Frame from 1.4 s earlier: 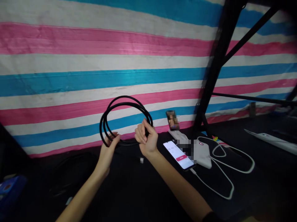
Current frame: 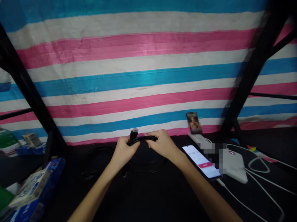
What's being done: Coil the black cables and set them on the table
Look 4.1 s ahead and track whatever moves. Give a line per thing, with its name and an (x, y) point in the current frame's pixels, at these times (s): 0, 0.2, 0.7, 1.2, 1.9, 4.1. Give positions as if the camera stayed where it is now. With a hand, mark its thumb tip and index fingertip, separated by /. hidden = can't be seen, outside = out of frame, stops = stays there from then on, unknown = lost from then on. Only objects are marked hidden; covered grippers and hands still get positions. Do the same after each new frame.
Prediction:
black HDMI cable: (145, 153) (146, 154) (128, 129) (134, 127) (148, 149) (150, 148)
black HDMI cable: (97, 162) (97, 162) (97, 162) (97, 162) (97, 162) (109, 159)
left hand: (141, 142)/(135, 151) (144, 144)/(137, 152) (119, 130)/(111, 145) (125, 130)/(122, 146) (146, 151)/(155, 158) (92, 123)/(87, 115)
right hand: (146, 139)/(146, 147) (145, 140)/(147, 147) (140, 132)/(138, 138) (145, 129)/(145, 138) (157, 146)/(159, 149) (127, 170)/(131, 137)

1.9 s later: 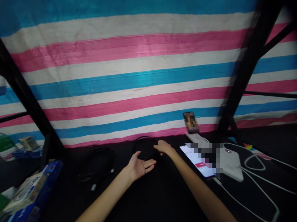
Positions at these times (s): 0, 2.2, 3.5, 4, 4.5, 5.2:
black HDMI cable: (97, 164) (102, 161) (132, 113) (128, 121) (127, 129) (129, 128)
left hand: (143, 152)/(152, 158) (83, 126)/(79, 117) (34, 112)/(57, 124) (85, 112)/(89, 120) (124, 125)/(117, 115) (116, 122)/(116, 124)
right hand: (154, 147)/(157, 150) (119, 171)/(125, 138) (191, 99)/(176, 104) (170, 107)/(157, 111) (144, 128)/(141, 135) (144, 125)/(139, 121)

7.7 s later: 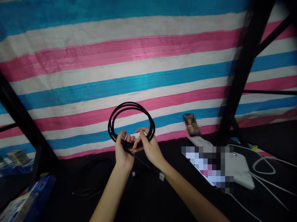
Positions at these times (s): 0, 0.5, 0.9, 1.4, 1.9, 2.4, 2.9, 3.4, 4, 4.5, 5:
black HDMI cable: (131, 125) (134, 141) (138, 138) (138, 143) (144, 151) (142, 140) (134, 133) (140, 128) (144, 139) (145, 153) (144, 154)
left hand: (123, 129)/(124, 134) (130, 140)/(125, 145) (131, 134)/(125, 142) (132, 134)/(124, 141) (136, 140)/(136, 145) (131, 134)/(122, 123) (121, 129)/(115, 144) (135, 131)/(133, 131) (134, 137)/(134, 146) (136, 154)/(134, 160) (107, 152)/(103, 151)
right hand: (139, 128)/(136, 132) (137, 145)/(138, 139) (144, 132)/(153, 142) (144, 132)/(145, 135) (151, 141)/(149, 140) (145, 135)/(142, 137) (148, 123)/(154, 134) (150, 130)/(159, 145) (152, 130)/(153, 125) (151, 150)/(154, 150) (152, 141)/(155, 138)

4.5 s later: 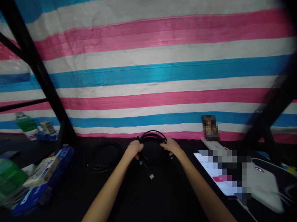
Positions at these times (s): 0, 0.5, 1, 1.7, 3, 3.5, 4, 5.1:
black HDMI cable: (105, 157) (103, 156) (106, 155) hidden hidden (204, 128) hidden (209, 137)
left hand: (145, 145)/(142, 150) (118, 138)/(114, 136) (114, 136)/(110, 139) (125, 115)/(126, 116) unknown
right hand: (161, 145)/(163, 145) (163, 136)/(167, 134) (159, 134)/(160, 132) (162, 117)/(162, 117) (179, 116)/(163, 121) (220, 102)/(201, 103) (292, 99)/(255, 99) (172, 134)/(166, 131)

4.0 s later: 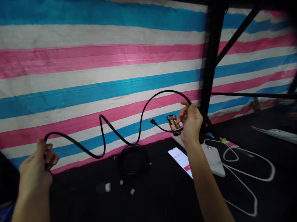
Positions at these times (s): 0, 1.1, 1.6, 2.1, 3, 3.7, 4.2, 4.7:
black HDMI cable: (118, 134) (121, 151) (114, 148) (122, 143) (124, 155) (118, 153) (128, 159) (102, 145)
left hand: (52, 135)/(51, 149) (110, 145)/(108, 150) (103, 137)/(91, 160) (117, 138)/(120, 140) (119, 153)/(120, 158) (117, 153)/(111, 163) (126, 155)/(112, 176) (92, 145)/(84, 162)
right hand: (194, 101)/(181, 103) (125, 148)/(122, 146) (130, 133)/(140, 144) (136, 147)/(145, 159) (124, 157)/(128, 163) (137, 146)/(147, 151) (131, 138)/(148, 150) (123, 141)/(123, 147)

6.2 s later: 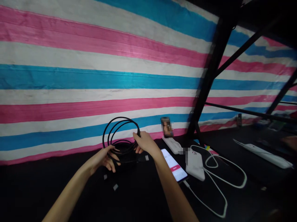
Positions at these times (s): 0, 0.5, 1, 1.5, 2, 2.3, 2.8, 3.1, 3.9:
black HDMI cable: (122, 137) (117, 128) (107, 123) (114, 130) (114, 144) (108, 144) (113, 150) (120, 151) (118, 154)
right hand: (132, 133)/(135, 140) (129, 122)/(131, 133) (120, 129)/(121, 139) (124, 130)/(124, 122) (123, 126)/(122, 130) (125, 127)/(122, 131) (126, 146)/(127, 152) (132, 149)/(133, 156) (131, 146)/(135, 153)

